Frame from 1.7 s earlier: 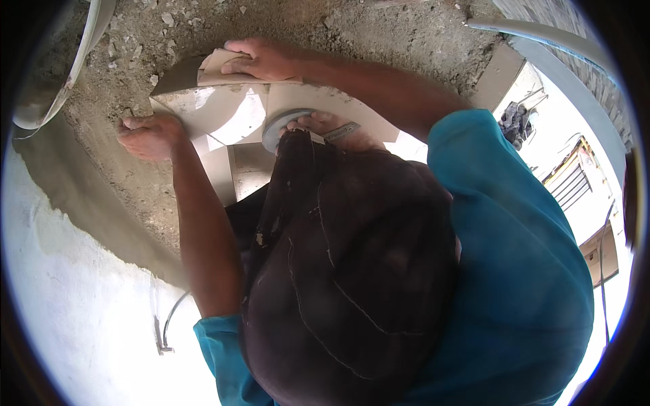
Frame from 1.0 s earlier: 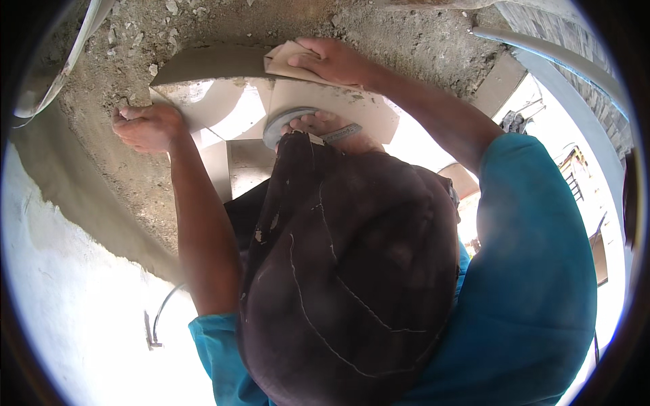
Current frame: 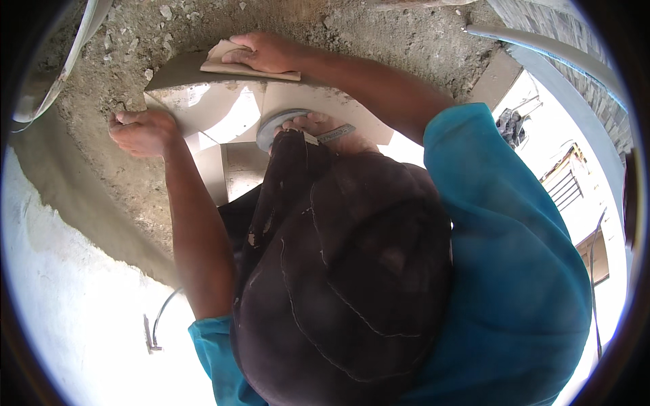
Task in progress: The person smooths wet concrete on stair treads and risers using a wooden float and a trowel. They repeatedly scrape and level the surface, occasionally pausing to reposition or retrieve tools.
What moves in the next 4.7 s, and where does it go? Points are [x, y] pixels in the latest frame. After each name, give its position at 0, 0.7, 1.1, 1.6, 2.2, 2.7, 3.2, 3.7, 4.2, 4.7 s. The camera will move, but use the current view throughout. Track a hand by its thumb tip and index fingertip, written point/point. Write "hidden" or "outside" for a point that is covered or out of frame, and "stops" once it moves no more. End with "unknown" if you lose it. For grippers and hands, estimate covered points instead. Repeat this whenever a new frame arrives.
folded brown paper pad: [232, 61] [302, 60] [232, 62] [430, 93] [470, 116] [464, 111] [488, 146] [402, 42] [387, 94] [410, 103]
left hand: [120, 114]/[116, 116] [117, 120]/[114, 122] [120, 110]/[116, 113] [118, 117]/[115, 118] [107, 107]/[104, 115] [94, 101]/[83, 118] [438, 107]/[454, 93] [396, 52]/[398, 36] [387, 95]/[383, 79] [399, 95]/[406, 92]
right hand: [226, 62]/[234, 47] [293, 60]/[295, 55] [224, 63]/[235, 56] [421, 82]/[425, 82] [521, 85]/[495, 34] [466, 124]/[471, 89] [493, 149]/[487, 131] [506, 83]/[512, 82] [507, 90]/[511, 87] [512, 91]/[515, 89]

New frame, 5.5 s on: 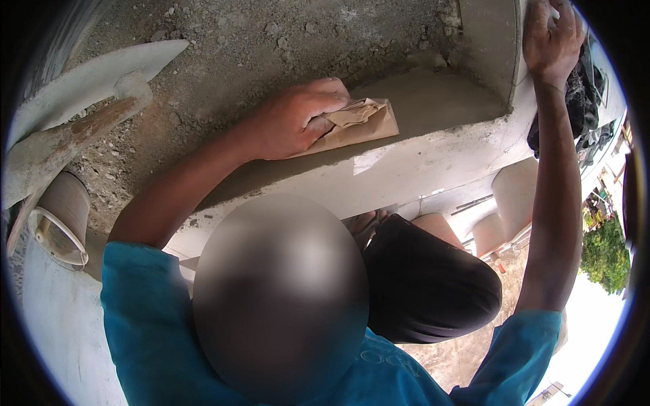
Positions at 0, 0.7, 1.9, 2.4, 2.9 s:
folded brown paper pad: [355, 125] [348, 126] [429, 96] [444, 99] [458, 110]
left hand: [314, 120]/[330, 109] [336, 115]/[359, 107] [418, 87]/[425, 78] [442, 90]/[451, 78] [444, 96]/[455, 88]

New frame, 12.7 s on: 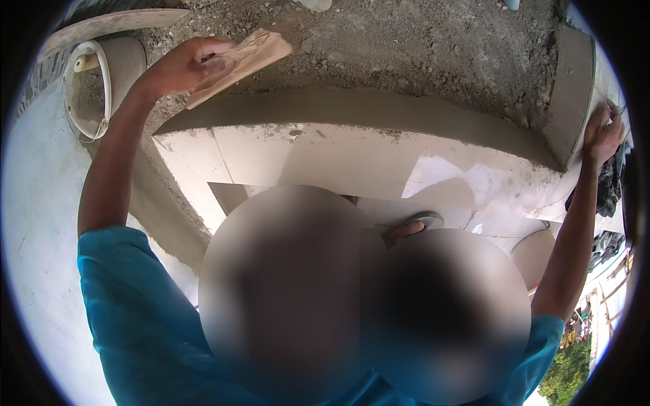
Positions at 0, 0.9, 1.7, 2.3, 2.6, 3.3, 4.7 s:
folded brown paper pad: [242, 64] [128, 154] [558, 217] [598, 211] stops
white bucket of cement powder: hidden hidden [440, 284] [440, 284] [440, 284] [457, 294] hidden
left hand: [238, 65]/[240, 58] [116, 178]/[119, 156] [472, 212]/[485, 182] [385, 179]/[381, 173] [403, 187]/[381, 183] [414, 182]/[389, 173] [272, 239]/[281, 250]
right hand: [604, 106]/[609, 98] [358, 171]/[334, 152] [542, 247]/[544, 234] [541, 325]/[538, 312] [474, 341]/[470, 334] [437, 300]/[432, 288] [457, 386]/[441, 356]

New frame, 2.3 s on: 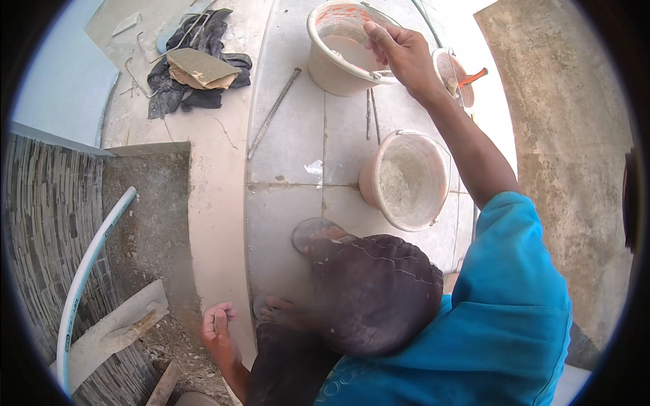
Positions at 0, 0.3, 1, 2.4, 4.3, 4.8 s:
white bucket of cement powder: [405, 181] [405, 181] [426, 145] hidden hidden hidden
left hand: [220, 309]/[227, 305] [225, 298]/[231, 306] [222, 290]/[226, 300] [319, 362]/[335, 356] [338, 367]/[333, 356] [384, 328]/[379, 319]
right hand: [368, 32]/[367, 42] [479, 96]/[476, 103] [446, 163]/[437, 168] [400, 238]/[347, 274] unknown

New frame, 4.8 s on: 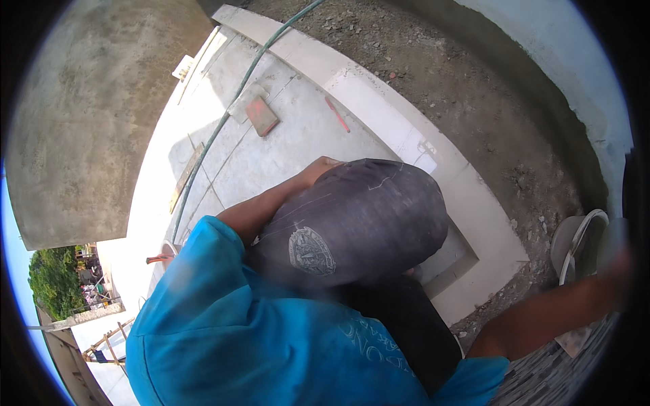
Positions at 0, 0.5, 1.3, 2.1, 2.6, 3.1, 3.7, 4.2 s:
small reddish wooden float: [262, 117] [257, 114] [266, 90] [271, 88] [307, 94] [447, 241] [515, 241] [513, 261]
left hand: [344, 169]/[344, 171] [267, 108]/[244, 117] [276, 126]/[276, 104] [216, 60]/[273, 54] [231, 13]/[278, 2] [405, 118]/[408, 124] [428, 158]/[433, 158] [404, 101]/[410, 90]

